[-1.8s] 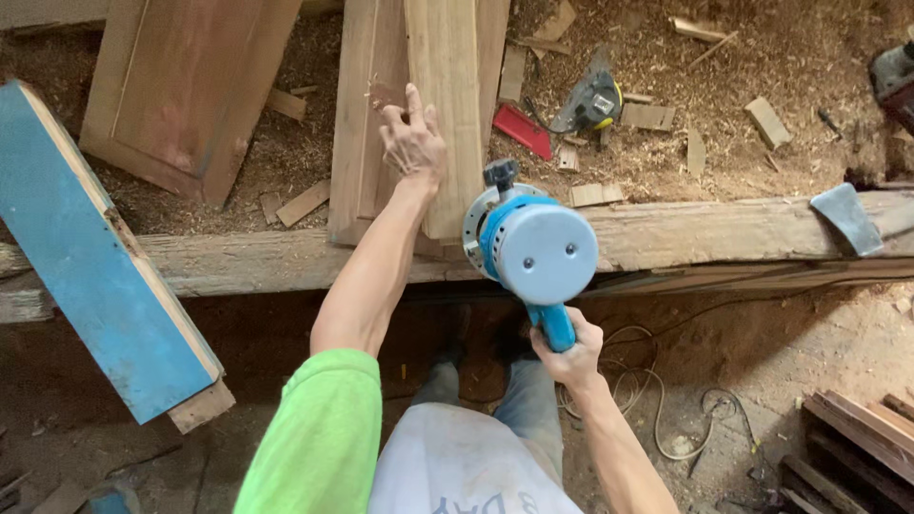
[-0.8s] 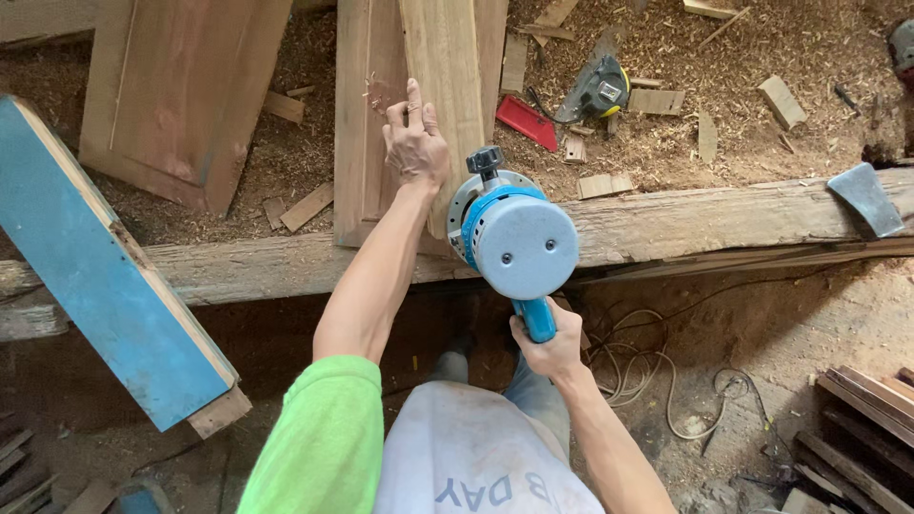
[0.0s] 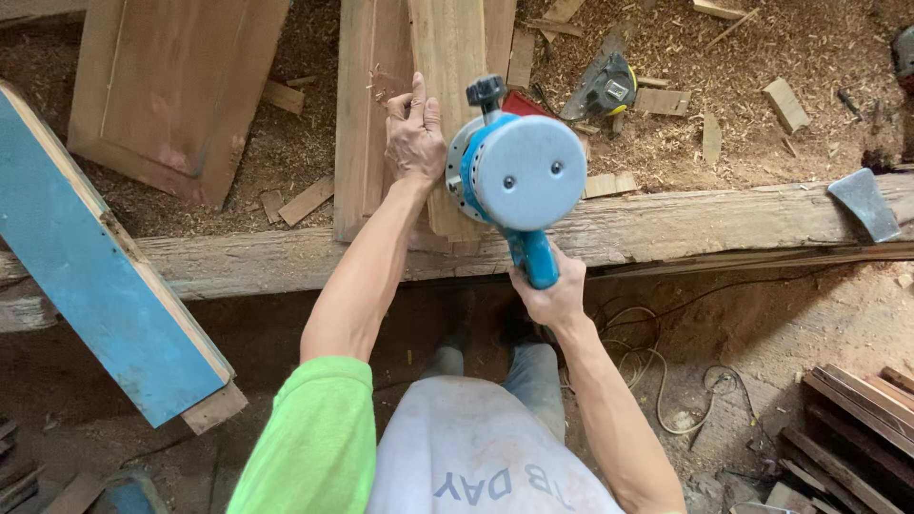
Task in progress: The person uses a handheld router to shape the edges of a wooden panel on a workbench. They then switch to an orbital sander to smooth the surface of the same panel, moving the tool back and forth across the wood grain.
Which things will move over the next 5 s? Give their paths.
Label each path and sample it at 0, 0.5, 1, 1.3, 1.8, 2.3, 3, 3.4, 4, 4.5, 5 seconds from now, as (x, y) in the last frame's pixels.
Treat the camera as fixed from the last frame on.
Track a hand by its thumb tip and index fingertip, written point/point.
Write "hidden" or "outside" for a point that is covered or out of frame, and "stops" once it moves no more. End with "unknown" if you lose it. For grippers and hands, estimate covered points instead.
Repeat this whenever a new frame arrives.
blue handheld router: (514, 177) (507, 116) (502, 52) (502, 9) outside outside outside outside outside outside (795, 447)
narrow pale wooden plank: (451, 89) (441, 50) (429, 5) outside (429, 2) outside outside outside outside (460, 15) (446, 99)
left hand: (434, 104)/(418, 75) (428, 100)/(415, 75) (425, 102)/(411, 74) (441, 104)/(412, 73) (471, 122)/(408, 69) (475, 125)/(412, 68) (478, 123)/(417, 66) (478, 122)/(416, 64) (472, 117)/(408, 64) (480, 128)/(421, 83) (435, 113)/(373, 83)
right hand: (514, 268)/(523, 250) (508, 219)/(516, 201) (496, 163)/(507, 156) (497, 126)/(506, 106) (490, 52)/(501, 45) outside outside outside outside (651, 28)/outside outside/(768, 505)

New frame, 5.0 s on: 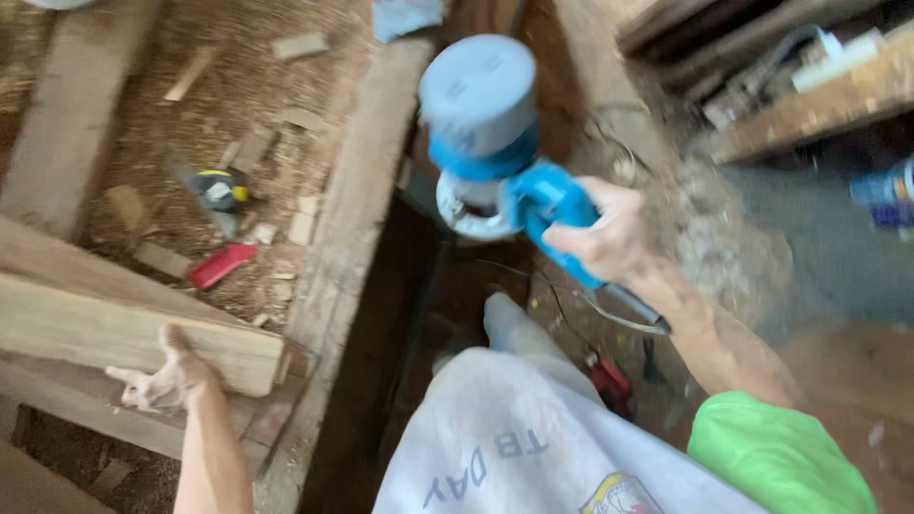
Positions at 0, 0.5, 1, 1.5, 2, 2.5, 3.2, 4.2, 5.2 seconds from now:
blue handheld router: (496, 157) (848, 177) (818, 165) (769, 163) (695, 204) (652, 177) (635, 184) (605, 197) (605, 197)
narrow pale wooden plank: (121, 337) (109, 232) stops
left hand: (168, 327)/(111, 381) (517, 307)/(506, 290) (560, 309)/(543, 298) (567, 292)/(547, 287) (558, 303)/(540, 301) (571, 291)/(554, 291) (567, 317)/(549, 322) (594, 302)/(580, 302) (362, 262)/(295, 301)
right hand: (552, 230)/(550, 198) (855, 209)/(854, 202) (804, 191)/(803, 192) (780, 179)/(779, 183) (744, 220)/(745, 220) (678, 193)/(674, 195) (640, 205)/(636, 207) (590, 214)/(580, 219) (604, 219)/(596, 218)

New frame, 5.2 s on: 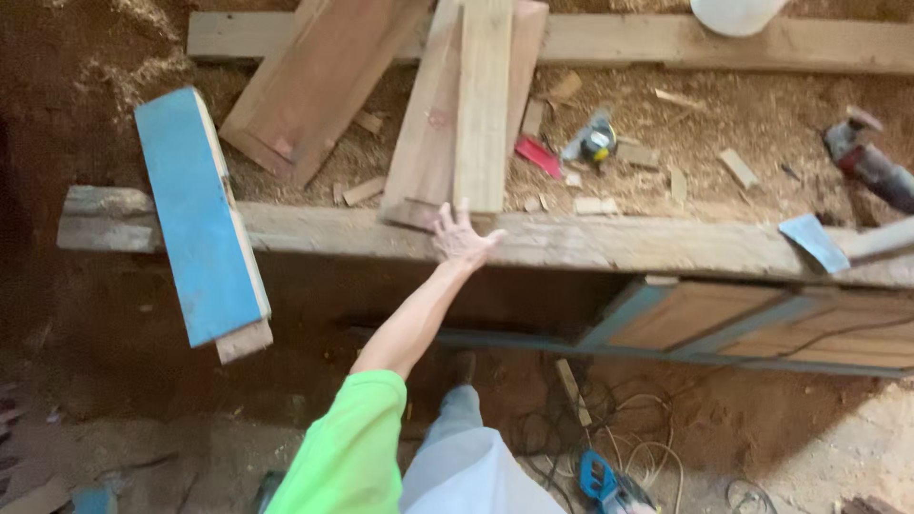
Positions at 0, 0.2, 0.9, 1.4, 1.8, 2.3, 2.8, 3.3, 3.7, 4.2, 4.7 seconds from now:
narrow pale wooden plank: (483, 97) (483, 97) (371, 94) (280, 97) (327, 111) (288, 196) stops
raised wooden door panel: (443, 117) (443, 117) (443, 117) (464, 140) (496, 158) (462, 236) (539, 275) (538, 264) (541, 251) (546, 258) (546, 258)
wooden-handled hammer: (854, 246) (854, 246) (854, 246) (854, 246) (854, 246) (854, 246) (854, 246) (854, 246) (892, 250) (843, 219) (774, 191)
gray and red disc sander: (871, 163) (871, 163) (871, 163) (871, 163) (871, 163) (871, 163) (871, 163) (871, 163) (871, 163) (871, 163) (858, 200)
left hand: (502, 238)/(464, 200) (506, 219)/(458, 178) (337, 192)/(313, 171) (316, 205)/(277, 187) (386, 224)/(360, 217) (435, 234)/(412, 250) (504, 223)/(482, 222) (552, 275)/(537, 240) (616, 312)/(594, 275) (731, 361)/(699, 342) (671, 464)/(643, 454)
right hand: (604, 468)/(600, 465) (558, 381)/(563, 374) (487, 294)/(494, 290) (482, 214)/(505, 212) (513, 236)/(516, 241) (505, 320)/(509, 322) (510, 324)/(507, 331) (583, 320)/(589, 325) (861, 290)/(856, 254) (789, 217)/(788, 198) (882, 236)/(902, 218)

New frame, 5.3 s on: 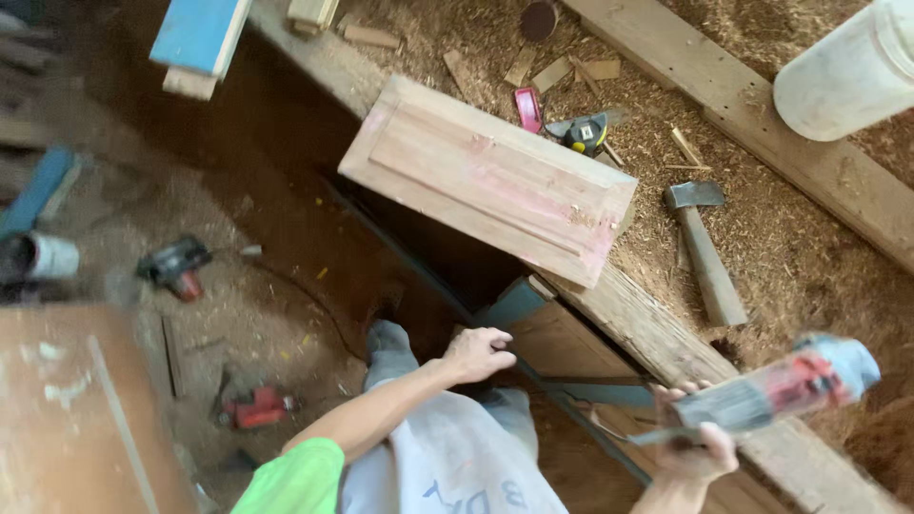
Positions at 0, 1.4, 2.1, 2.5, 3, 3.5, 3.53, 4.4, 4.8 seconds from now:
raised wooden door panel: (488, 180) (488, 180) (486, 208) (467, 205) (467, 214) (476, 224) (478, 225) (461, 209) (464, 205)
gray and red disc sander: (771, 393) (502, 292) (369, 152) (368, 145) (416, 147) (422, 152) (429, 161) (416, 178) (456, 197)
left hand: (512, 362)/(509, 340) (432, 313)/(459, 269) (364, 123)/(352, 147) (362, 123)/(336, 144) (361, 123)/(338, 141) (361, 123)/(342, 146) (362, 125)/(343, 148) (350, 121)/(331, 145) (352, 121)/(333, 144)
right hand: (722, 415)/(718, 382) (552, 328)/(554, 303) (373, 159)/(406, 176) (371, 158)/(407, 175) (415, 154)/(444, 169) (422, 158)/(446, 170) (431, 166)/(453, 176) (416, 183)/(437, 190) (460, 196)/(475, 204)

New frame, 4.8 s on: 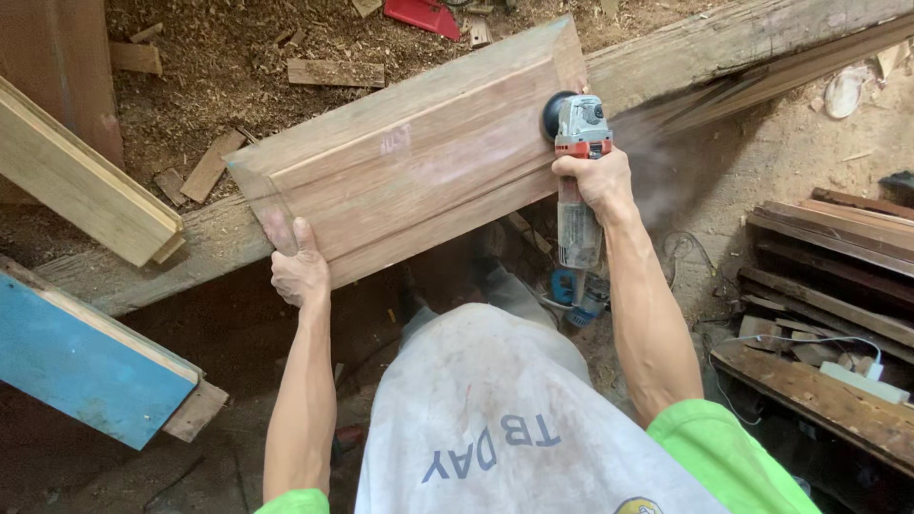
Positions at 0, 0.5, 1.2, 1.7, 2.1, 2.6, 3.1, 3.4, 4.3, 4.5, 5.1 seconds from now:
raised wooden door panel: (420, 153) (423, 153) (413, 160) (425, 144) (425, 146) (403, 160) (410, 159) (429, 137) (427, 150) (435, 147) (438, 141)
gray and red disc sander: (580, 171) (485, 205) (502, 157) (461, 218) (503, 213) (464, 216) (517, 227) (393, 297) (574, 218) (478, 259) (493, 257)
left hand: (304, 219)/(293, 255) (298, 221)/(299, 256) (282, 235)/(297, 259) (276, 218)/(293, 235) (286, 216)/(306, 238) (353, 236)/(299, 168) (352, 216)/(302, 151) (354, 196)/(311, 133) (359, 216)/(307, 139) (358, 213)/(306, 136) (366, 208)/(317, 131)
right hand: (555, 165)/(563, 155) (462, 210)/(480, 187) (477, 158)/(493, 132) (440, 235)/(455, 202) (467, 220)/(477, 194) (443, 225)/(460, 199) (494, 234)/(507, 211) (393, 321)/(403, 276) (551, 225)/(567, 205) (469, 282)/(484, 245) (472, 276)/(490, 244)

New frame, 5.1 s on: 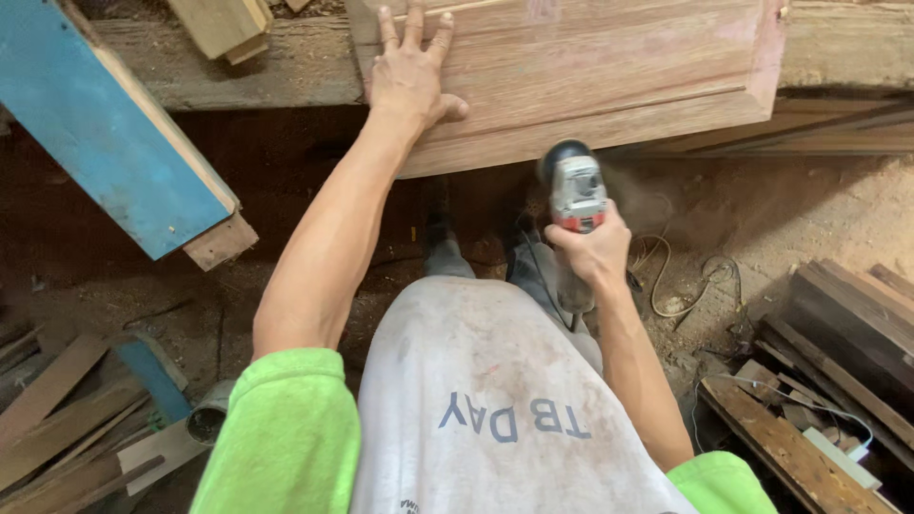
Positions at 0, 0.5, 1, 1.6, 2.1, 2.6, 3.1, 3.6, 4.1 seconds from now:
raised wooden door panel: (571, 69) (569, 57) (548, 61) (558, 51) (565, 45) (557, 44) (571, 75) (571, 75) (578, 84)
gray and red disc sander: (576, 217) (474, 206) (664, 189) (790, 219) (775, 227) (749, 225) (598, 246) (656, 221) (673, 216)
left hand: (463, 117)/(449, 11) (464, 114)/(448, 6) (458, 121)/(440, 18) (527, 143)/(478, 160) (532, 98)/(481, 104) (526, 101)/(490, 124) (538, 116)/(501, 117) stops
right hand: (547, 228)/(575, 204) (461, 234)/(491, 195) (640, 191)/(662, 173) (779, 213)/(785, 199) (770, 216)/(776, 203) (724, 230)/(734, 210) (596, 267)/(610, 229) (635, 245)/(652, 216) (640, 242)/(655, 216)

